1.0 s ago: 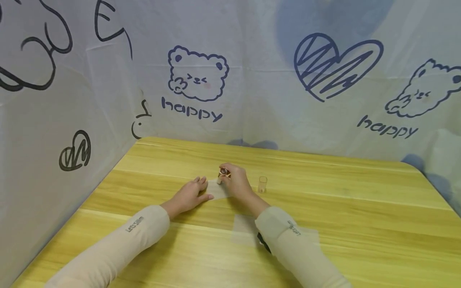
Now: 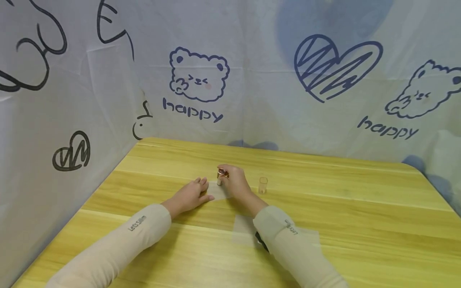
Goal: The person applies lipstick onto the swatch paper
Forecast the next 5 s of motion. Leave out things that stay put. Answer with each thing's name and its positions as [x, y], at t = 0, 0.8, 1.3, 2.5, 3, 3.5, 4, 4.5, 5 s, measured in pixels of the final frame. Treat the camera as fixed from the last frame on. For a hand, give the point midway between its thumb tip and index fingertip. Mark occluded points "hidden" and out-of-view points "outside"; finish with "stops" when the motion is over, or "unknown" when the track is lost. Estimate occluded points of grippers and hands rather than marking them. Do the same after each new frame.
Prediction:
gold lipstick tube: [221, 176] [221, 177] [221, 178] [222, 180] [222, 180] [223, 181] [223, 183] stops

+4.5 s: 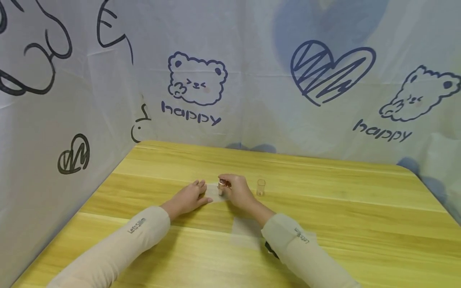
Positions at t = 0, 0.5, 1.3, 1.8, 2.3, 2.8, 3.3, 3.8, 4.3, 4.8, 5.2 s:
gold lipstick tube: [222, 186] [222, 188] [223, 191] [223, 191] [226, 188] [232, 184] [234, 189] [237, 199] [243, 203] [244, 206] [245, 211]
left hand: [209, 190] [209, 190] [209, 190] [209, 190] [209, 190] [208, 190] [209, 189] [210, 187] [217, 192] [225, 203] [230, 215]
right hand: [219, 180] [219, 181] [219, 184] [221, 184] [224, 180] [229, 179] [231, 185] [234, 192] [239, 197] [240, 202] [242, 206]

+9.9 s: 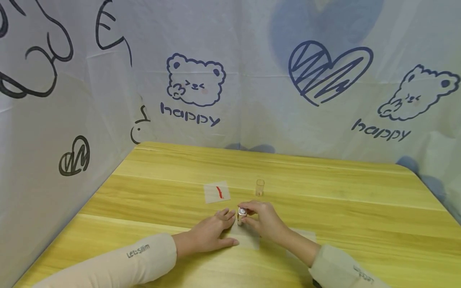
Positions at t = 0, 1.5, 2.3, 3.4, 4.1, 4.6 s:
gold lipstick tube: [241, 215] [243, 218] [245, 219] [246, 221] stops

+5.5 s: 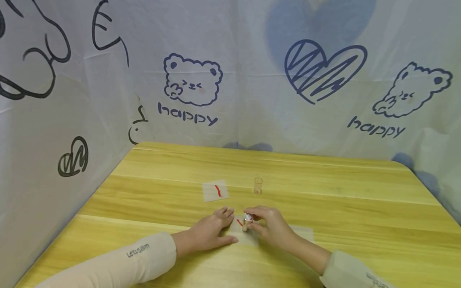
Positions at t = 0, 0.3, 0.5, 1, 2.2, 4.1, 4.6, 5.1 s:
gold lipstick tube: [247, 222] [247, 222] [247, 222] [248, 223] [250, 227] [255, 234] [257, 234] [259, 231]
right hand: [243, 215] [243, 216] [243, 216] [244, 217] [245, 221] [250, 226] [252, 227] [254, 224]

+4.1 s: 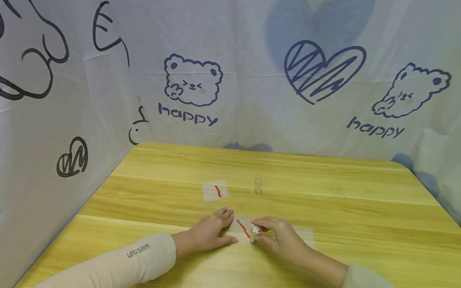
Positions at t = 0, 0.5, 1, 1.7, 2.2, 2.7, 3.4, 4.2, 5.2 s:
gold lipstick tube: [255, 234] [257, 234] [259, 231] [275, 219] [291, 219] [297, 220] stops
right hand: [250, 226] [252, 227] [254, 224] [270, 212] [285, 213] [292, 215] stops

